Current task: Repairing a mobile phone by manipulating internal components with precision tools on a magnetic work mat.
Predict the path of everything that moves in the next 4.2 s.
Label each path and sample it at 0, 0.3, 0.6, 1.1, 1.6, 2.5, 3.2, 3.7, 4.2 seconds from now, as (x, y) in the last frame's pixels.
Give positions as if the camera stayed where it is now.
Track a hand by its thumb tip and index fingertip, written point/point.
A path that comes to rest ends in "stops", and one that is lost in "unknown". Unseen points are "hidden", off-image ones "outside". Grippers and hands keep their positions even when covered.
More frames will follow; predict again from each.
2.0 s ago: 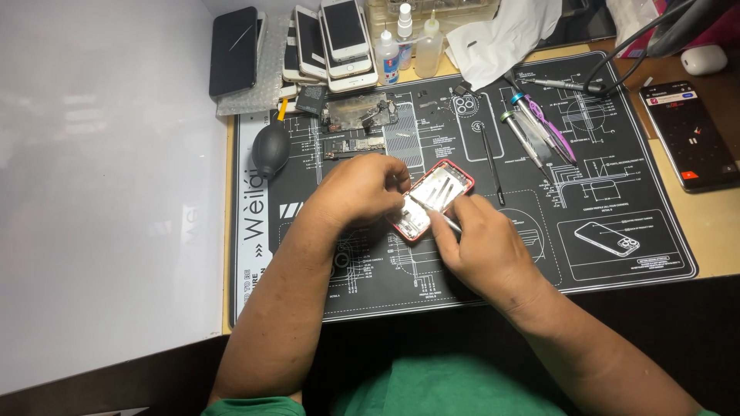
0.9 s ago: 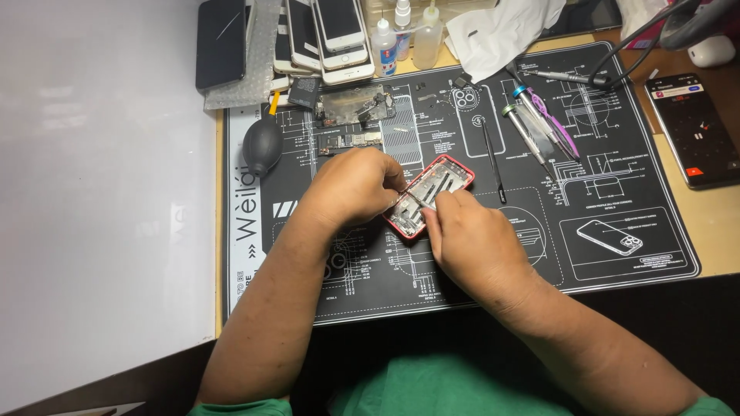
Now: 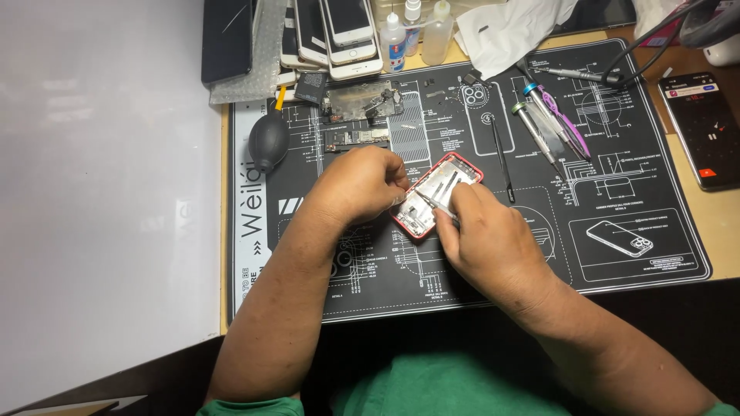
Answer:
silver screwdriver with red cap: (445, 211) (446, 211) (448, 211) (452, 210) (458, 201) (434, 172) (433, 172) (452, 196) (446, 228)
left hand: (397, 197)/(402, 194) (397, 197)/(402, 194) (397, 198)/(402, 194) (397, 197)/(402, 195) (394, 196)/(403, 191) (396, 201)/(403, 194) (399, 204)/(403, 195) (392, 212)/(405, 198) (390, 206)/(403, 193)
right hand: (441, 211)/(460, 217) (440, 213)/(460, 217) (443, 211)/(461, 216) (443, 208)/(461, 214) (449, 204)/(462, 198) (446, 174)/(438, 174) (445, 179)/(435, 175) (460, 211)/(451, 197) (441, 227)/(442, 223)

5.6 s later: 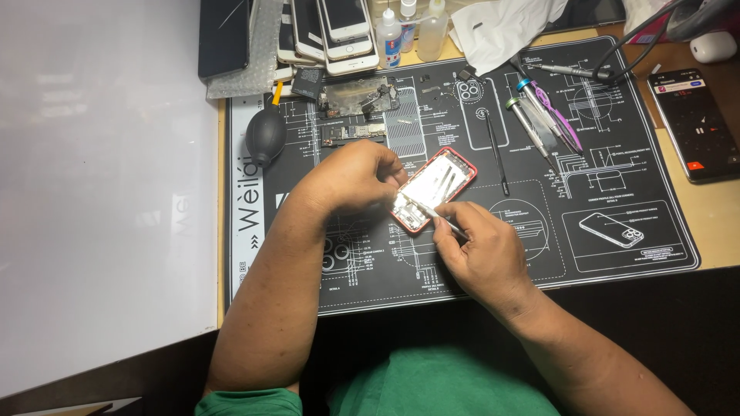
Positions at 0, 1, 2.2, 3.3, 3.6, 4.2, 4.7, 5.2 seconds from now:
silver screwdriver with red cap: (443, 221) (426, 214) (434, 213) (439, 217) (457, 212) (468, 122) (462, 124) (460, 128)
left hand: (388, 197)/(400, 185) (392, 188)/(403, 183) (392, 192)/(402, 188) (392, 192)/(402, 189) (392, 181)/(401, 179) (382, 126)/(388, 116) (384, 120)/(399, 114) (392, 134)/(416, 129)
right hand: (440, 219)/(440, 215) (428, 224)/(426, 214) (434, 216)/(443, 221) (433, 221)/(442, 220) (446, 213)/(452, 214) (462, 133)/(470, 122) (459, 132)/(464, 120) (457, 136)/(461, 125)

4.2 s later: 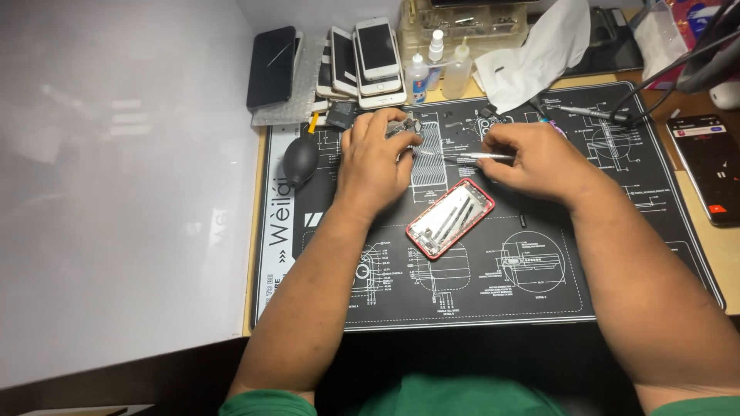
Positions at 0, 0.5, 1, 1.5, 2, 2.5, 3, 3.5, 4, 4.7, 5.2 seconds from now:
silver screwdriver with red cap: (490, 156) (487, 156) (485, 160) (506, 161) (545, 174) hidden hidden hidden (539, 164) stops
black spudger: (519, 208) hidden hidden hidden hidden (524, 189) (531, 140) (497, 128) (474, 155) (462, 162) (460, 153)
left hand: (409, 156)/(415, 147) (411, 151)/(425, 146) (418, 163)/(441, 160) (409, 158)/(437, 153) (432, 167)/(428, 160) (447, 260)/(426, 200) (424, 237)/(430, 166) (423, 235)/(430, 166) (423, 236)/(432, 169) (420, 237)/(433, 174) (421, 240)/(430, 178)
right hand: (484, 165)/(492, 156) (482, 164)/(486, 154) (479, 169)/(483, 158) (500, 170)/(509, 162) (536, 166)/(547, 175) (511, 165)/(523, 167) (526, 135)/(533, 105) (483, 151)/(479, 142) (453, 184)/(451, 184) (451, 186)/(450, 188) (449, 176)/(445, 183)

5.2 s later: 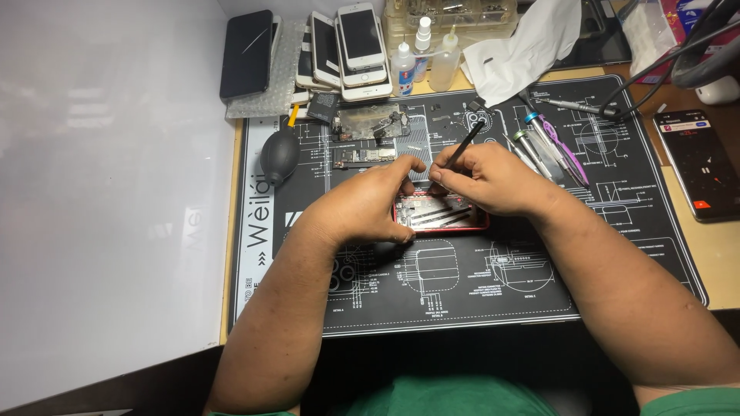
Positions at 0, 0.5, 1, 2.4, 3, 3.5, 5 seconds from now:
left hand: (409, 240)/(418, 174) (412, 238)/(410, 195) (410, 239)/(409, 193) (410, 238)/(411, 200) (411, 238)/(410, 200) (412, 238)/(411, 198) (410, 239)/(413, 194)

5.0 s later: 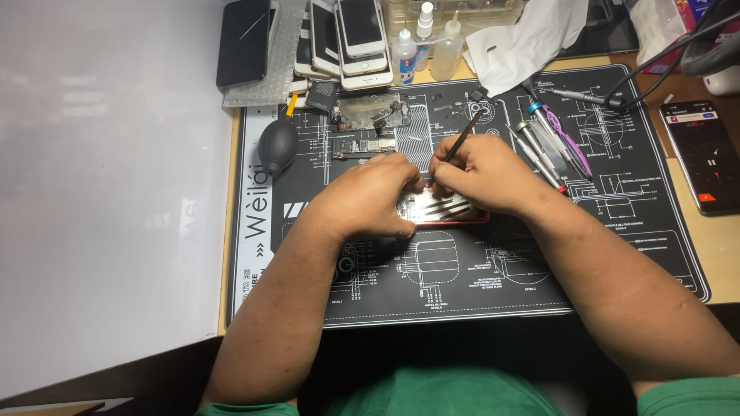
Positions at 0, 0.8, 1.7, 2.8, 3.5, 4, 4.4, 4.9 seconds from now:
red phone housing: (441, 206) (447, 202) (453, 205) stops
silver screwdriver with red cap: (538, 161) (531, 154) (533, 183) (450, 221) (449, 221) (445, 218) (438, 214) (437, 211)
black spudger: (457, 143) (516, 185) stops
left hand: (409, 231)/(412, 185) (417, 232)/(415, 197) (424, 236)/(408, 213) (440, 251)/(414, 212) (437, 253)/(415, 214) (439, 251)/(415, 215) (432, 248)/(411, 213) (431, 249)/(409, 214)
right hand: (432, 169)/(433, 178) (515, 194)/(546, 204) (536, 194)/(549, 186) (462, 228)/(458, 222) (460, 228)/(459, 222) (456, 224)/(472, 236) (456, 238)/(467, 238) (461, 221)/(481, 235)

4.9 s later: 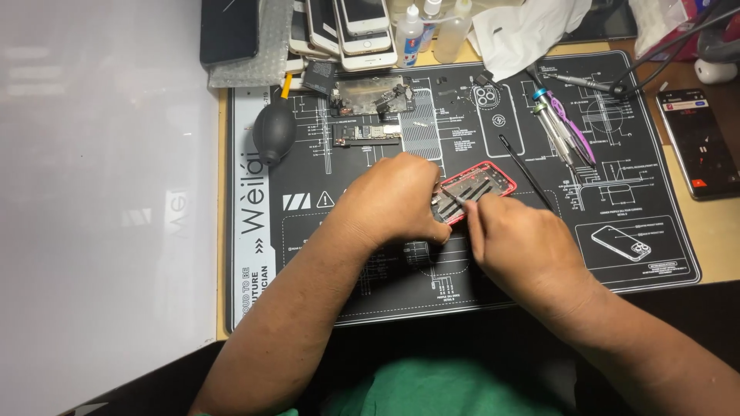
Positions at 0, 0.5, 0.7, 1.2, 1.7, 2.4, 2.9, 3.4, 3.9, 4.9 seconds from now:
red phone housing: (471, 192) (471, 192) (471, 191) (463, 195) (457, 201) (453, 182) (453, 182) (457, 183) (461, 184) (463, 184)
silver screwdriver with red cap: (459, 202) (459, 205) (458, 203) (457, 200) (489, 203) (500, 93) (511, 108) (504, 113) (517, 127) (559, 113)
left hand: (447, 242)/(420, 205) (448, 241)/(418, 206) (448, 242)/(419, 204) (450, 243)/(430, 187) (438, 246)/(431, 183) (380, 135)/(395, 125) (417, 222)/(418, 140) (410, 211)/(417, 166) (413, 209)/(423, 169) (414, 199)/(432, 175)
right hand: (472, 211)/(492, 225) (467, 211)/(490, 228) (466, 214)/(485, 222) (469, 203)/(486, 209) (488, 208)/(497, 205) (513, 104)/(516, 87) (520, 123)/(519, 95) (514, 128)/(510, 94) (528, 140)/(516, 112) (528, 109)/(534, 110)

